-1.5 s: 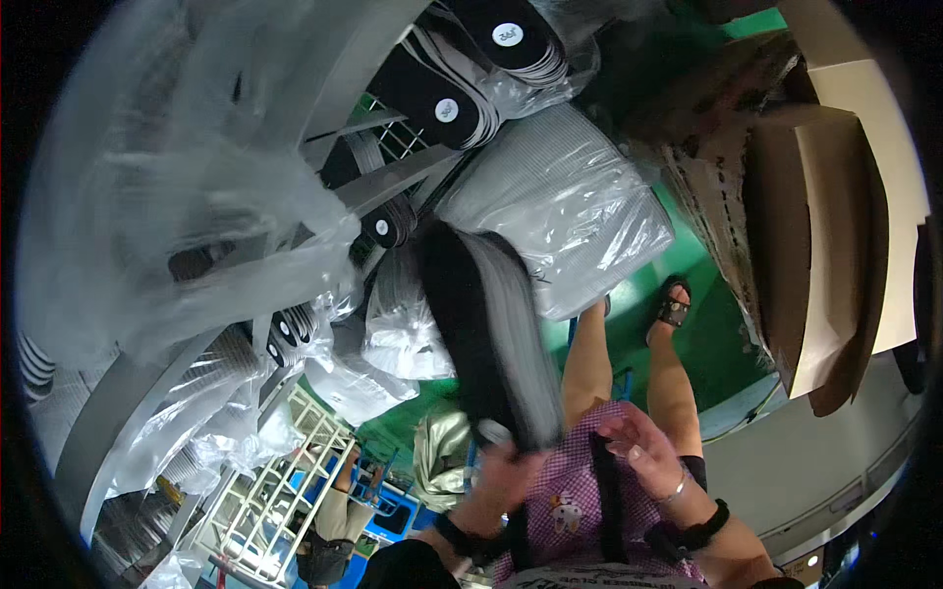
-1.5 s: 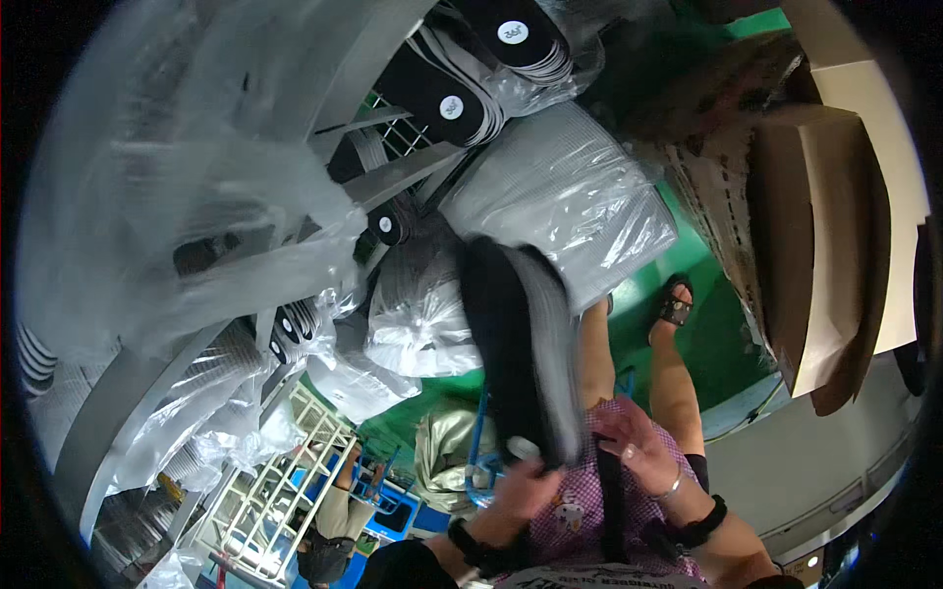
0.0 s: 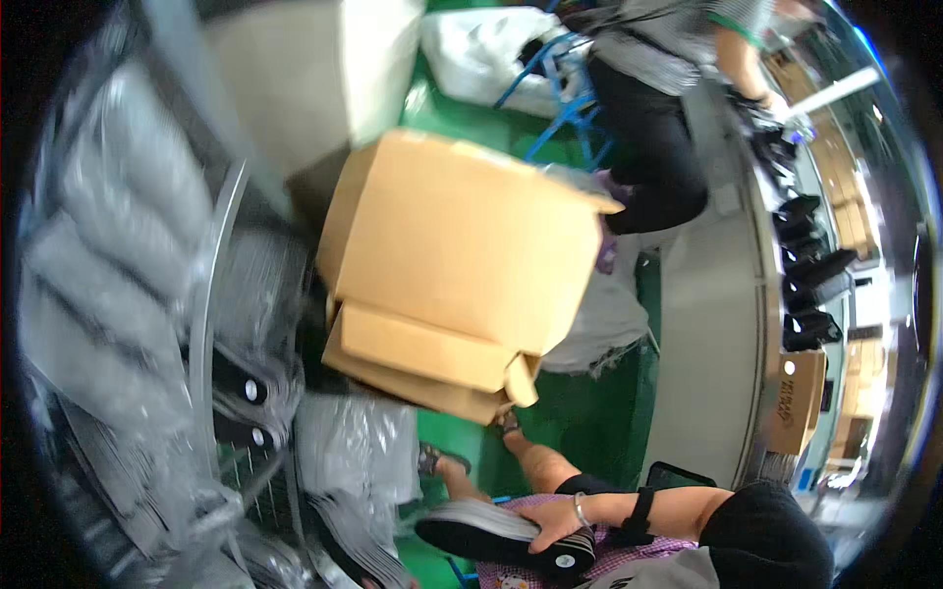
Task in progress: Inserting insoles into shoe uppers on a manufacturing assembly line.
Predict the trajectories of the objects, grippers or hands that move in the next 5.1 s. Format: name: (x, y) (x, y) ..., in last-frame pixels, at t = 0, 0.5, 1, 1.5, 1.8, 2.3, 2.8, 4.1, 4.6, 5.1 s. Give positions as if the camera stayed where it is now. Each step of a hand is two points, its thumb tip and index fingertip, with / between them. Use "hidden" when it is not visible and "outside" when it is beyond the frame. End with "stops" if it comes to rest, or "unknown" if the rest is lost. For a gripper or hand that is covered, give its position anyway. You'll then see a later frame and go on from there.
stack of black insoles: (501, 536) (623, 514) (773, 495) outside outside outside outside stops
stack of black insoles: (355, 545) (483, 474) (730, 426) (869, 425) (848, 450) (821, 517) outside outside stops
blue stool with cardboard seat: outside outside outside outside outside outside hidden (537, 577) (498, 571) (562, 511)
left hand: (362, 577)/(372, 570) (443, 496)/(440, 468) (658, 503)/(650, 459) (848, 473)/(831, 461) (840, 480)/(815, 468) (811, 537)/(796, 519) outside (587, 566)/(574, 545) (538, 576)/(517, 559) (593, 522)/(589, 500)
right hand: (532, 549)/(502, 520) (644, 524)/(601, 494) (762, 545)/(741, 516) outside unknown

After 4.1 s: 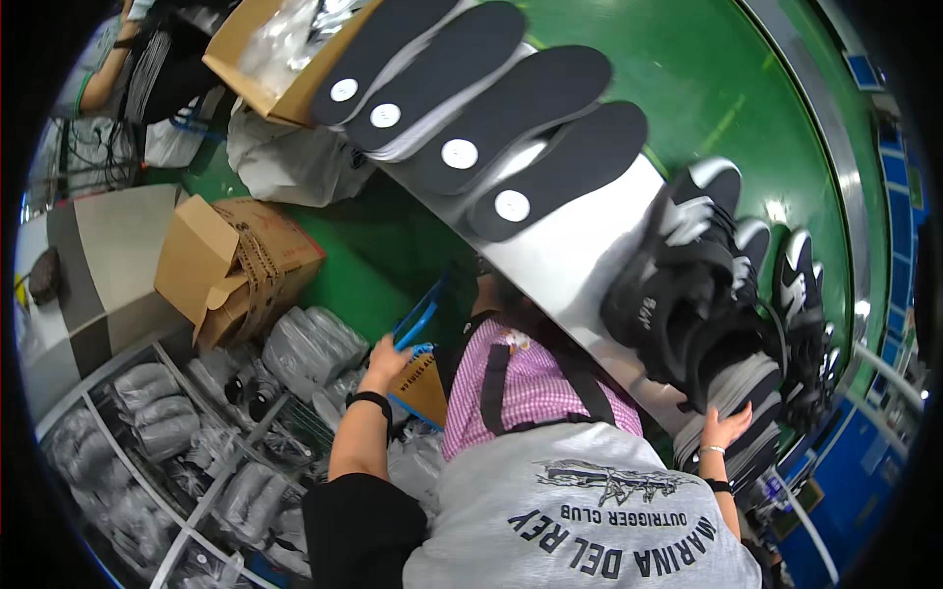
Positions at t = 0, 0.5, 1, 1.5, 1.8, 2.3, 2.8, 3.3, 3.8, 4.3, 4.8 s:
blue stool with cardboard seat: (421, 375) (426, 378) (406, 298) (392, 266) (389, 255) stops
black and silver sneaker: (670, 265) (670, 265) (670, 265) (670, 265) (670, 265) (676, 263) (674, 285) (690, 280) (670, 279) (678, 270) (682, 279)
black and silver sneaker: (732, 309) (732, 309) (732, 309) (732, 309) (732, 309) (732, 309) (735, 331) (747, 341) stops
left hand: (420, 351)/(401, 334) (441, 372)/(423, 362) (440, 291)/(429, 271) (454, 240)/(444, 217) (481, 335)/(478, 314) (638, 313)/(640, 244) (659, 279)/(638, 281) (680, 259)/(672, 277) (675, 350)/(701, 317) (707, 310)/(719, 296) (730, 295)/(720, 279)
right hand: (715, 411)/(751, 401) (720, 414)/(758, 411) (720, 419)/(753, 407) (710, 427)/(745, 417) (701, 412)/(740, 408) (699, 416)/(732, 407) (690, 387)/(698, 377) (646, 373)/(650, 370) (753, 409)/(757, 397) (728, 403)/(741, 409) (701, 389)/(711, 385)

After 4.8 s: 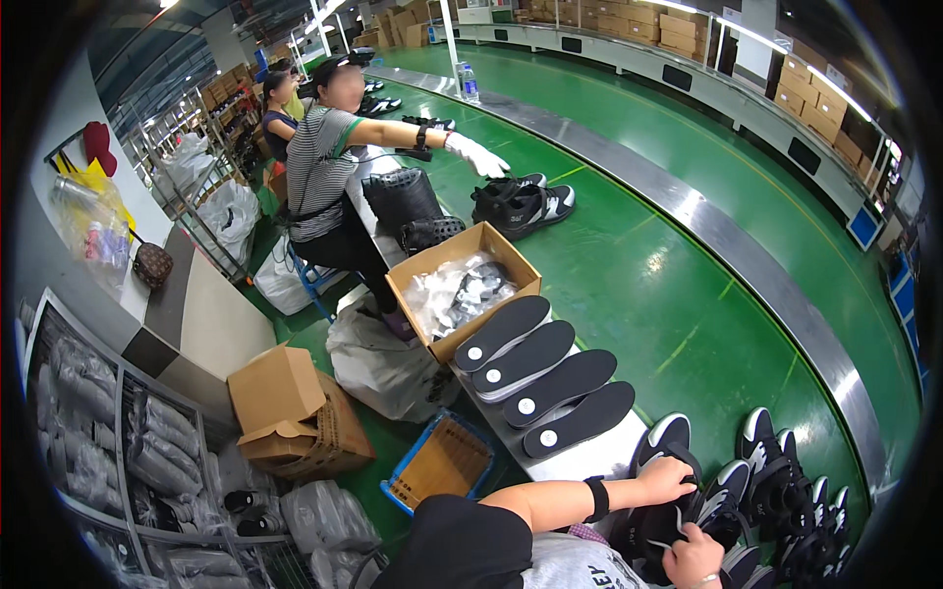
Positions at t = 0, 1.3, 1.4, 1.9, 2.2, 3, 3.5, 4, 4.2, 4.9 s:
black and silver sneaker: (722, 508) (722, 508) (722, 508) (722, 508) (722, 508) (722, 508) (698, 515) (702, 520) (697, 520) (683, 531)
single black insole: (673, 537) (659, 526) (660, 515) (642, 509) (632, 519) (631, 516) (630, 513) hidden hidden hidden
left hand: (691, 487)/(685, 480) (677, 479)/(680, 475) (679, 484)/(682, 480) (673, 471)/(677, 468) (670, 477)/(673, 477) (683, 524)/(701, 482) (460, 289)/(437, 267) (680, 531)/(709, 490) (701, 521)/(725, 489) (702, 513)/(699, 502)
right hand: (670, 553)/(679, 550) (646, 540)/(652, 538) (636, 529)/(639, 526) (631, 533)/(633, 530) (616, 559)/(630, 537) (683, 532)/(677, 539) (694, 555)/(715, 545) (718, 580)/(729, 575) outside outside

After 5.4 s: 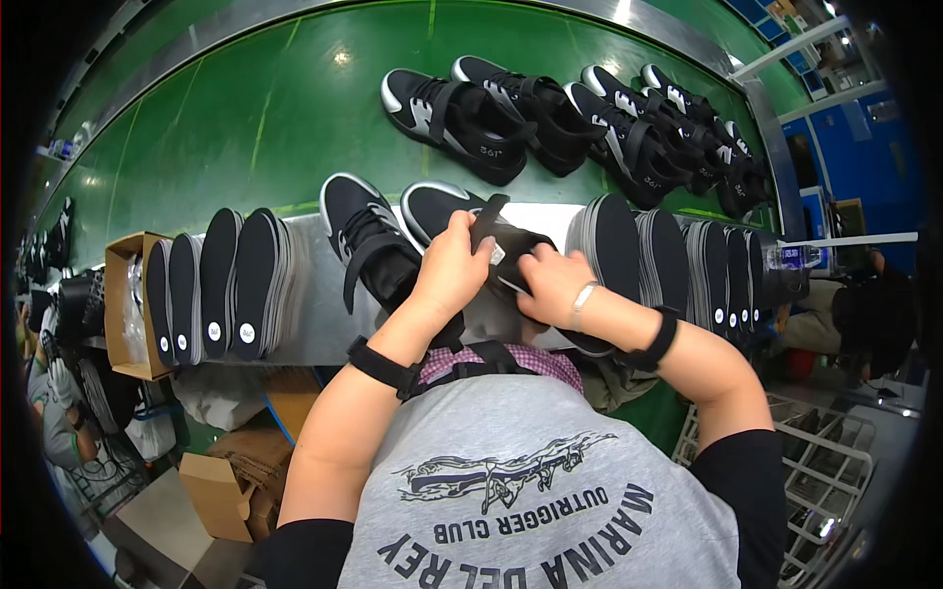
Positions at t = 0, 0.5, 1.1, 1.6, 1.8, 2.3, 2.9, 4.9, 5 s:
black and silver sneaker: (379, 253) (379, 253) (379, 253) (379, 253) (370, 250) (279, 190) (205, 147) stops
black and silver sneaker: (474, 243) (481, 247) (482, 248) (486, 248) (464, 246) (370, 186) (258, 135) stops
black and silver sneaker: (454, 125) (454, 125) (454, 125) (454, 125) (454, 125) (454, 125) (402, 111) (439, 254) (438, 254)
black and silver sneaker: (523, 112) (523, 112) (523, 112) (523, 112) (523, 112) (523, 112) (477, 101) (526, 213) (526, 213)
single black insole: (542, 294) (522, 278) (517, 264) (519, 278) (489, 281) (373, 198) hidden hidden hidden
left hand: (488, 239)/(472, 228) (491, 241)/(475, 231) (492, 242)/(472, 226) (492, 258)/(466, 227) (469, 304)/(416, 251) (321, 186)/(306, 144) (444, 174)/(444, 134) (443, 220)/(442, 220) (445, 220)/(443, 220)
right hand: (529, 302)/(535, 278) (539, 292)/(539, 287) (537, 299)/(536, 293) (550, 327)/(542, 300) (511, 337)/(510, 328) (493, 246)/(487, 220) (527, 157)/(531, 148) (504, 338)/(516, 309) (506, 339)/(519, 313)

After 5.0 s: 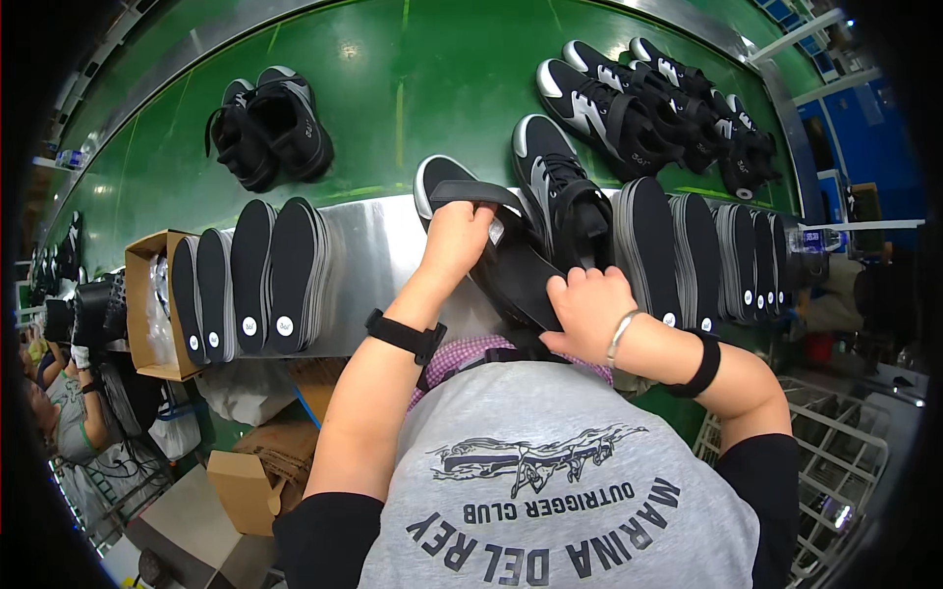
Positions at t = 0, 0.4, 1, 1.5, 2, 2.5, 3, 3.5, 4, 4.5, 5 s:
black and silver sneaker: (483, 239) (484, 236) (484, 240) (484, 237) (408, 242) (388, 234) stops
black and silver sneaker: (560, 193) (560, 193) (560, 193) (560, 193) (560, 193) (560, 193) (531, 208) (537, 229) (515, 232) (504, 231) (524, 234)
single black insole: (526, 286) (515, 267) (513, 274) (476, 276) (427, 278) (392, 275) stops
small clear plastic film: hidden hidden (498, 233) (502, 241) (537, 256) hidden hidden hidden hidden hidden hidden
left hand: (488, 204)/(485, 205) (497, 206)/(493, 206) (492, 210)/(490, 209) (499, 216)/(501, 217) (425, 208)/(415, 200) (193, 267)/(188, 267) (466, 318)/(452, 312) (506, 263)/(532, 206) (479, 260)/(480, 199) (495, 243)/(481, 205) (497, 255)/(498, 217)
right hand: (550, 322)/(563, 296) (522, 296)/(523, 292) (538, 327)/(535, 304) (496, 252)/(498, 255) (551, 265)/(555, 274) (624, 216)/(630, 184) (558, 250)/(569, 222) (539, 263)/(542, 269) (593, 228)/(583, 246) (675, 243)/(666, 248) (550, 190)/(564, 211)

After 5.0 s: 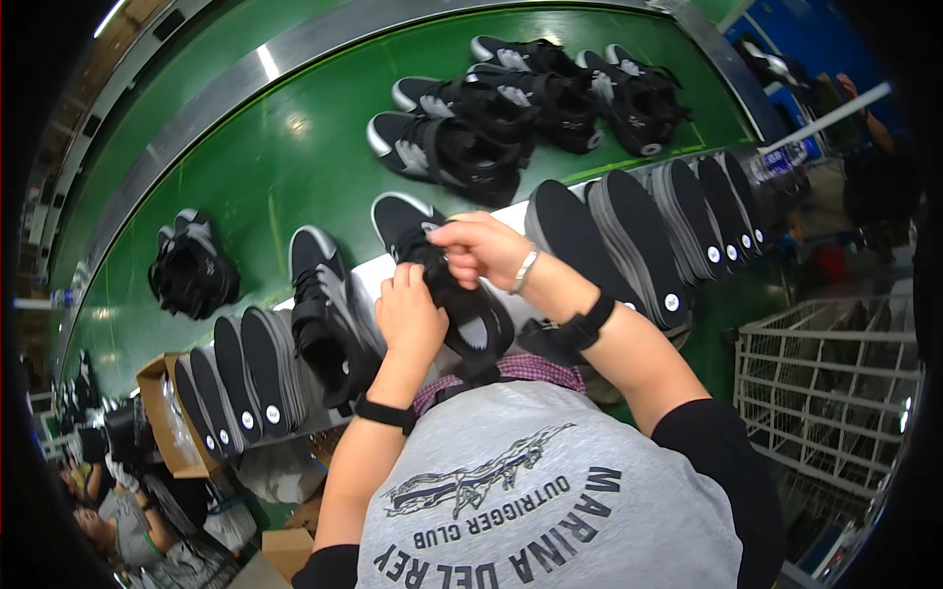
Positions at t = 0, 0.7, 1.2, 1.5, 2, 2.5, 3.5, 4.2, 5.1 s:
black and silver sneaker: (327, 314) (327, 314) (327, 314) (327, 314) (327, 314) (327, 314) (327, 314) (327, 314) (344, 306)
black and silver sneaker: (442, 280) (431, 286) (426, 283) (419, 278) (419, 279) (431, 280) (422, 279) (384, 310) (365, 271)
single black insole: (644, 244) (641, 232) (517, 324) (473, 318) (444, 304) (451, 296) hidden hidden hidden
left hand: (430, 305)/(417, 270) (426, 278)/(416, 265) (428, 257)/(420, 253) (430, 249)/(427, 254) (422, 246)/(421, 254) (424, 246)/(424, 252) (448, 249)/(440, 237) (434, 326)/(433, 319) (405, 323)/(369, 282)
right hand: (440, 236)/(460, 249) (639, 256)/(660, 242) (531, 323)/(542, 325) (478, 317)/(479, 293) (490, 313)/(491, 304) (491, 305)/(488, 300) (469, 269)/(476, 270) (481, 291)/(480, 287) (475, 307)/(463, 283)

